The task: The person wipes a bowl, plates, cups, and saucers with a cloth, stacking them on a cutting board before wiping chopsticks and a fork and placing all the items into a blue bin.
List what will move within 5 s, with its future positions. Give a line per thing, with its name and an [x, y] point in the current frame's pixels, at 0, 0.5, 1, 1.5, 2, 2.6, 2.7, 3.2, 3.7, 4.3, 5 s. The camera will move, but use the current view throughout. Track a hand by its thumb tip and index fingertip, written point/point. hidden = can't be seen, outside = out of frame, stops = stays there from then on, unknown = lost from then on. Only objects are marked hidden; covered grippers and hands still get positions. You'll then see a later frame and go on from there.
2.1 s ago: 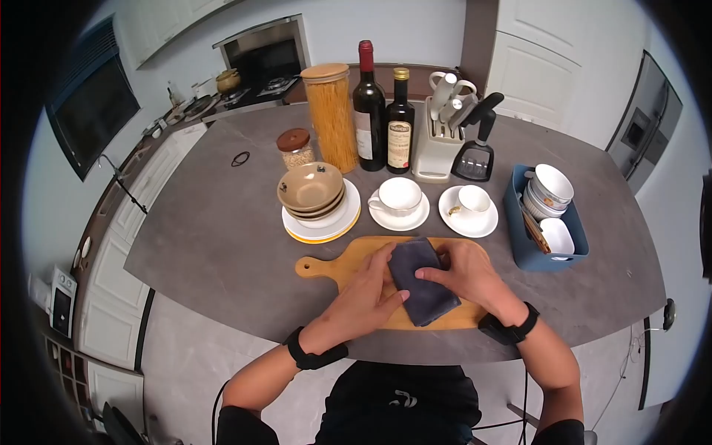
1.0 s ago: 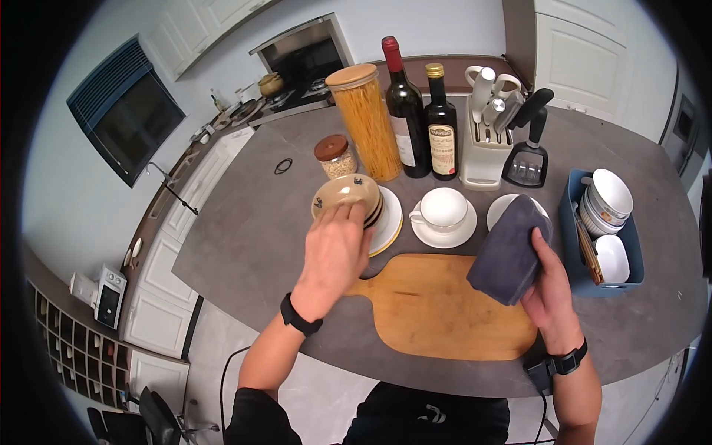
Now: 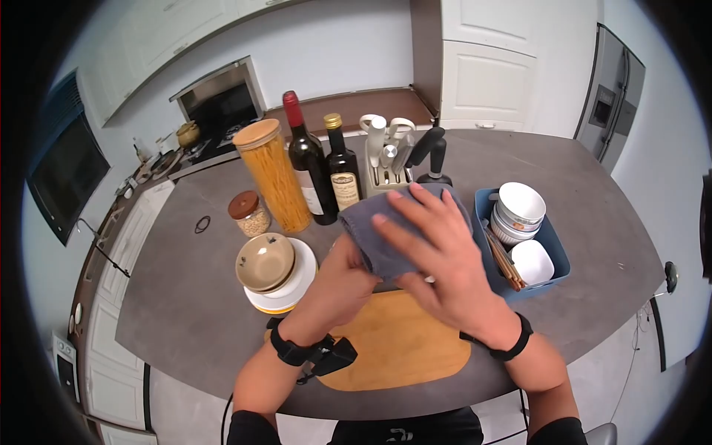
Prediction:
dark gray cloth: [395, 228] [381, 218] [400, 267] [421, 262] [438, 276] [421, 303] [419, 300] [442, 260] [403, 236] [405, 256] [443, 213]
tan ceramic bowl: hidden hidden [404, 206] [400, 188] [400, 210] [402, 236] [402, 229] [372, 221] [387, 246] [368, 239] [412, 274]
left hand: [394, 266]/[394, 221] [386, 254]/[400, 226] [390, 244]/[396, 216] [377, 253]/[398, 226] [375, 275]/[396, 253] [416, 305]/[369, 186] [417, 294]/[386, 199] [329, 199]/[371, 194] [355, 209]/[397, 219] [376, 229]/[385, 218] [395, 235]/[419, 247]
right hand: [403, 266]/[388, 219] [398, 252]/[380, 211] [426, 219]/[392, 223] [457, 201]/[417, 211] [465, 188]/[434, 194] [432, 211]/[409, 221] [434, 205]/[408, 217] [443, 198]/[440, 229] [405, 264]/[390, 225] [406, 268]/[399, 251] [455, 233]/[456, 205]

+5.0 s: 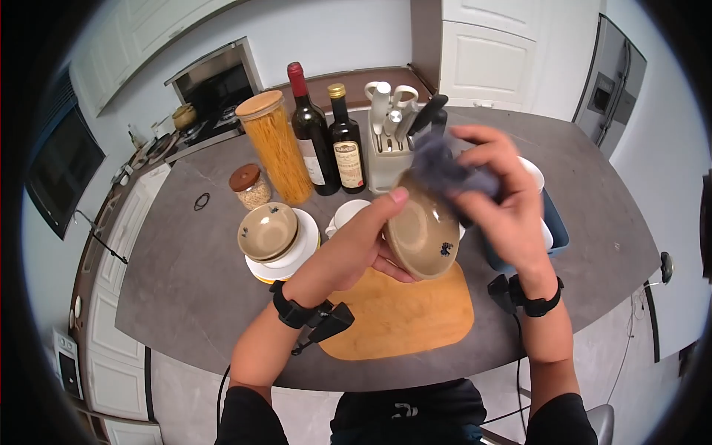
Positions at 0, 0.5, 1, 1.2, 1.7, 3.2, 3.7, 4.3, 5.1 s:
dark gray cloth: [451, 169] [500, 149] [451, 189] [441, 205] [425, 208] [420, 229] [412, 228] [408, 360] [418, 385]
tan ceramic bowl: [421, 228] [443, 255] [458, 287] [443, 291] stops
tan ceramic bowl: [267, 229] [267, 229] [267, 229] [267, 229] [267, 229] [328, 251] [386, 326] [356, 309] [336, 343]
left hand: [405, 189]/[425, 207] [407, 251]/[420, 246] [428, 281]/[431, 264] [393, 268]/[392, 252] [407, 244]/[407, 234] [314, 266]/[320, 252] [365, 374]/[363, 339] [367, 358]/[377, 338] [351, 403]/[324, 311]
right hand: [462, 189]/[463, 160] [511, 136]/[503, 121] [473, 151]/[446, 156] [456, 164]/[430, 168] [439, 174]/[420, 168] [390, 256]/[391, 195] [417, 235]/[383, 237] [425, 330]/[392, 327] [413, 367]/[397, 358]

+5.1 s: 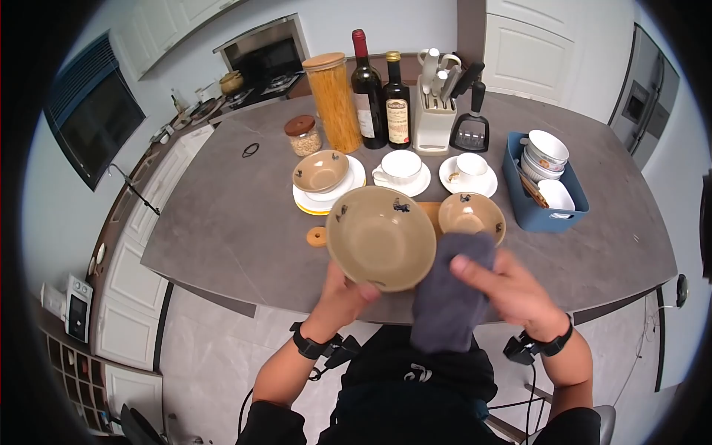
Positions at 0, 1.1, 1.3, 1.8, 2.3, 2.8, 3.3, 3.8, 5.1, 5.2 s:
dark gray cloth: [451, 291] [500, 194] [441, 253] [528, 155] [518, 165] [518, 165] [514, 166] [385, 234] [448, 268] [465, 237]
tan ceramic bowl: [380, 238] [423, 263] [445, 272] [476, 204] [484, 212] stops
tan ceramic bowl: [320, 171] [320, 171] [320, 171] [320, 171] [320, 171] [320, 171] [323, 165] hidden [386, 219] [377, 217]
left hand: [386, 299]/[369, 222] [437, 315]/[412, 211] [422, 288]/[421, 225] [446, 198]/[454, 186] [449, 208]/[458, 190] [428, 196]/[426, 179] [328, 183]/[323, 181] [378, 224]/[383, 197] [410, 283]/[350, 172] [384, 268]/[347, 187]
right hand: [449, 264]/[432, 265] [513, 180]/[496, 163] [454, 247]/[447, 227] [528, 143]/[516, 134] [519, 155]/[508, 148] [524, 152]/[512, 142] [525, 154]/[517, 142] [411, 232]/[371, 190] [438, 230]/[422, 233] [464, 199]/[446, 203]

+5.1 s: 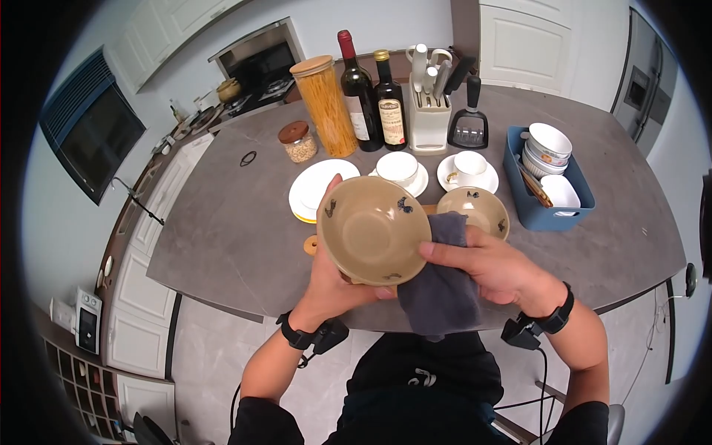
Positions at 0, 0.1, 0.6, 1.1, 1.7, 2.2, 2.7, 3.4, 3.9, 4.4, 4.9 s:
dark gray cloth: [441, 278] [457, 246] [398, 238] [437, 222] [519, 146] [517, 157] [510, 159] [506, 160] [360, 247] [358, 265] [356, 282]
tan ceramic bowl: [374, 230] [365, 228] [379, 241] [393, 237] [470, 198] [480, 212] stops
white plate: [322, 189] [322, 189] [322, 189] [322, 189] [322, 189] [322, 189] [322, 189] [313, 177] [363, 241] [363, 275] [373, 275]
left hand: [400, 295]/[336, 183] [370, 283]/[336, 197] [350, 277]/[368, 218] [415, 290]/[374, 193] [435, 170]/[447, 178] [450, 194]/[456, 190] [347, 170]/[342, 168] [282, 173]/[282, 176] [323, 251]/[347, 232] [288, 262]/[343, 243] [274, 265]/[359, 249]
right hand: [428, 239]/[414, 242] [454, 206]/[438, 210] [417, 247]/[395, 230] [429, 185]/[413, 173] [536, 125]/[529, 117] [528, 139]/[519, 129] [526, 137]/[516, 130] [525, 140]/[515, 132] [392, 235]/[363, 205] [380, 291]/[345, 255] [358, 354]/[326, 301]

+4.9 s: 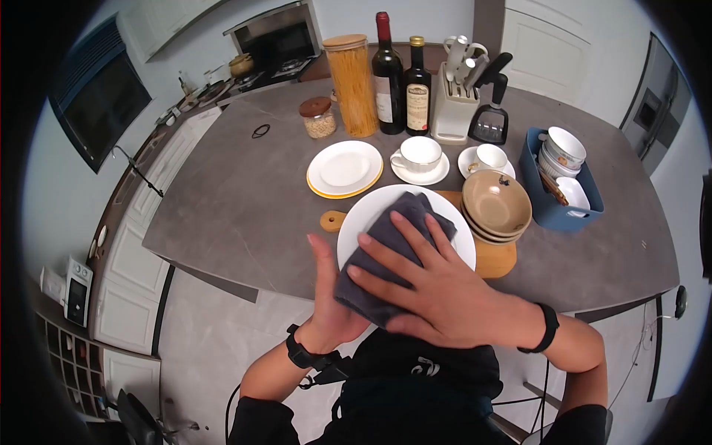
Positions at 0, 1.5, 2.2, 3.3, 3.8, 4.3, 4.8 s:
dark gray cloth: [392, 256] [401, 265] [511, 314] [530, 319] [460, 218] [362, 292] [399, 230]
white plate: [406, 250] [367, 240] [411, 223] [421, 230] stops
white plate: [345, 168] [345, 168] [345, 168] [336, 164] [363, 202] [398, 246] [391, 261]
left hand: [304, 231]/[390, 225] [297, 235]/[341, 219] [391, 206]/[381, 189] [312, 155]/[299, 157] [325, 207]/[347, 198] [291, 240]/[379, 234] [308, 242]/[369, 226]
right hand: [386, 333]/[358, 274] [414, 298]/[392, 262] [524, 296]/[511, 270] [551, 313]/[535, 290] [470, 226]/[461, 173] [392, 319]/[339, 273] [430, 247]/[386, 199]

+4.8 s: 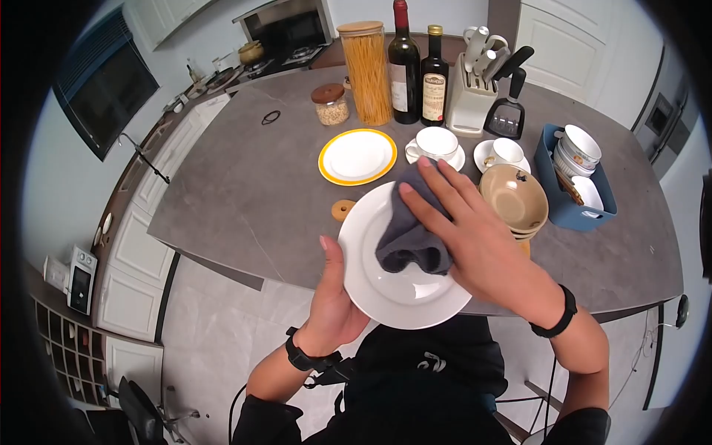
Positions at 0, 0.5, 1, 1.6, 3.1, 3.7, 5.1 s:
dark gray cloth: [417, 222] [431, 279] [412, 254] [544, 265] [536, 313] [542, 312] [380, 236]
white plate: [407, 255] [399, 233] [456, 299] [417, 203] [454, 212] [447, 213] [447, 213]
yellow-rimmed plate: [357, 157] [357, 157] [357, 157] [357, 157] [357, 157] [355, 159] [425, 290]
left hand: [321, 233]/[384, 218] [304, 230]/[359, 210] [373, 251]/[409, 243] [370, 176]/[384, 179] [400, 203]/[387, 198] [340, 156]/[324, 161] [328, 245]/[385, 231]
right hand: [448, 241]/[405, 190] [460, 316]/[429, 265] [432, 264]/[396, 223] [575, 252]/[568, 226] [562, 306]/[555, 288] [561, 315]/[551, 294] [394, 255]/[361, 202]

